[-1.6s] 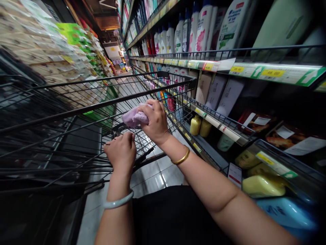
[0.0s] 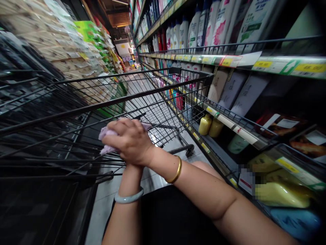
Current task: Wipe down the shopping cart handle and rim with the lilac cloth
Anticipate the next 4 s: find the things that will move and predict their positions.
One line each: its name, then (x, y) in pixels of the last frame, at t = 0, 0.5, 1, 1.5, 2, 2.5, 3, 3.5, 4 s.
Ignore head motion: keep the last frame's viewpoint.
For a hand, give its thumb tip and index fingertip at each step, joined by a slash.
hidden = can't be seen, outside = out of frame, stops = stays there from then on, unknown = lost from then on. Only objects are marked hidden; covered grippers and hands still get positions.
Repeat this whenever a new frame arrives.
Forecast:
lilac cloth: (111, 137) (139, 123) (152, 118) (156, 115) (160, 109) (161, 109) (158, 118) (155, 138) (155, 139)
right hand: (113, 136)/(105, 135) (140, 124)/(137, 119) (150, 121)/(149, 116) (153, 117)/(152, 112) (157, 112)/(157, 108) (160, 110)/(160, 106) (157, 121)/(156, 116) (155, 138)/(150, 137) (156, 143)/(152, 141)

